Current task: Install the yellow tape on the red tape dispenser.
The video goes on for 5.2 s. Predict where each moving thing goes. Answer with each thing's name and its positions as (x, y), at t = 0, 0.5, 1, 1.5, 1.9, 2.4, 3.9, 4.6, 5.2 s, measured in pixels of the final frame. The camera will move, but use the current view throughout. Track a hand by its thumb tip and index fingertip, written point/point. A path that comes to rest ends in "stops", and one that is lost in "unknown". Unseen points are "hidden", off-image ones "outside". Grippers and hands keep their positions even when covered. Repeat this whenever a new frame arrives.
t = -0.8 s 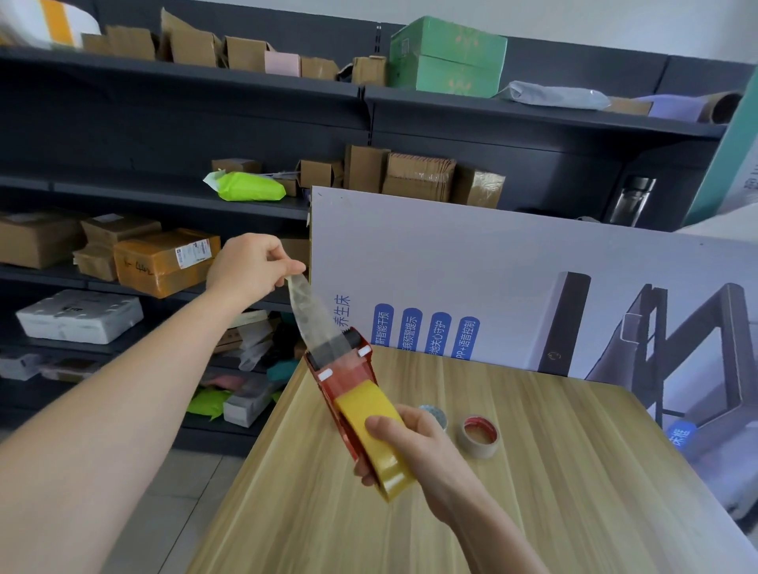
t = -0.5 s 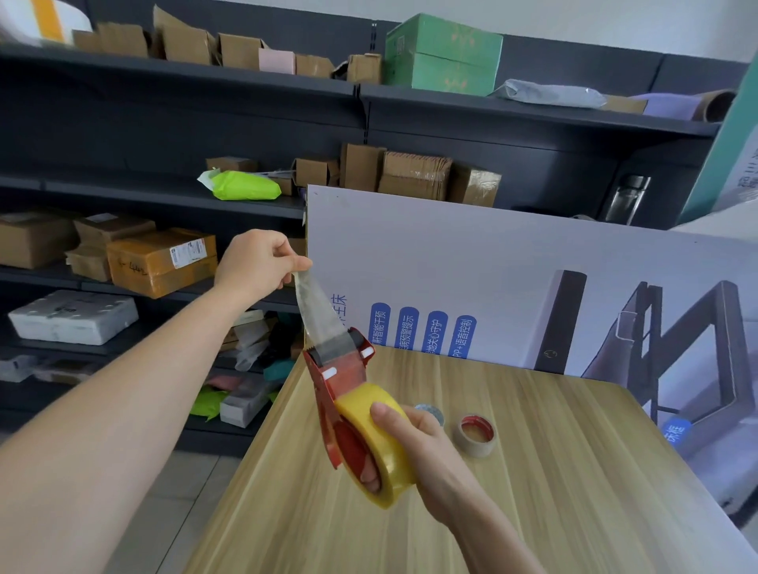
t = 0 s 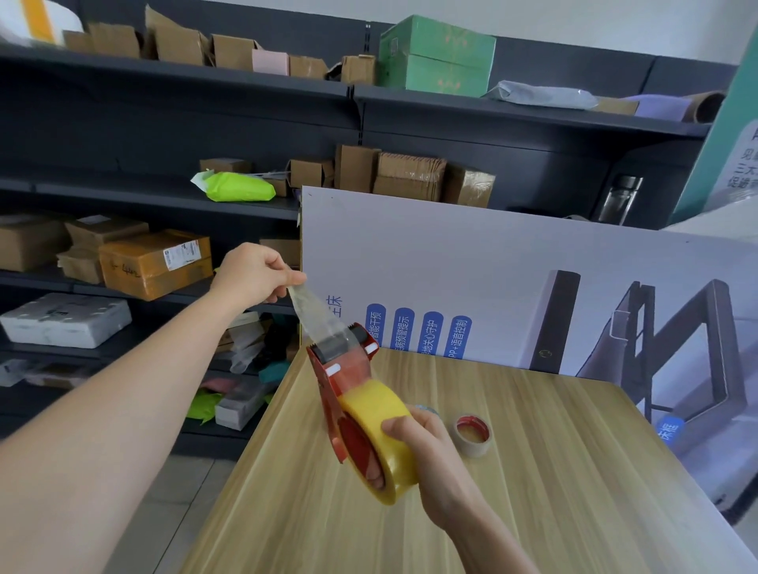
red tape dispenser with yellow tape roll: (368, 424) (390, 415) (397, 408) (395, 419) (397, 431) (400, 459) (323, 554) outside outside
left hand: (306, 275)/(292, 283) (324, 352)/(320, 344) (373, 377)/(380, 372) (365, 389)/(371, 379) (360, 396)/(375, 386) (364, 429)/(403, 438) (273, 539)/(319, 536) outside outside
right hand: (379, 436)/(369, 444) (418, 415)/(397, 424) (430, 396)/(402, 426) (425, 399)/(401, 431) (429, 408)/(403, 441) (432, 432)/(412, 480) (352, 519)/(310, 559) outside outside

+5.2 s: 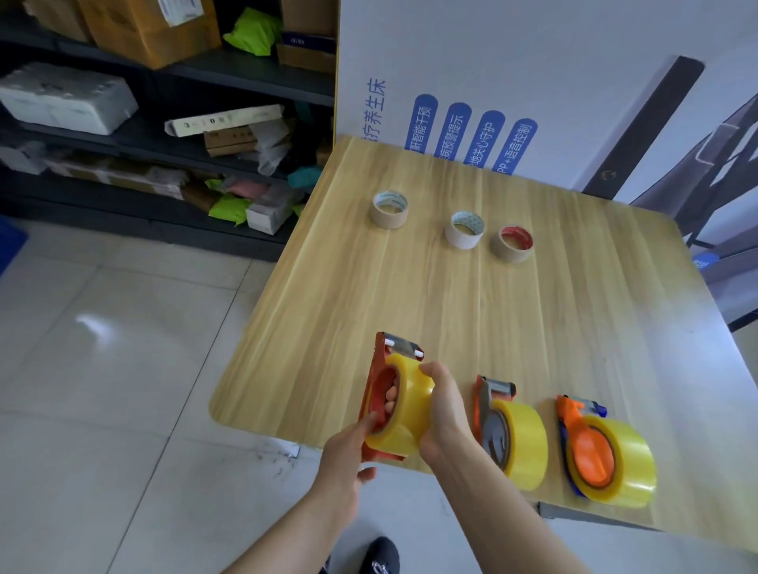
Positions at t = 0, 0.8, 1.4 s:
red tape dispenser with yellow tape roll: (394, 401) (381, 421) (383, 427)
left hand: (381, 413)/(389, 425) (348, 410)/(351, 431) (382, 438)/(388, 403)
right hand: (416, 367)/(389, 380) (385, 387)/(371, 403) (386, 402)/(389, 411)

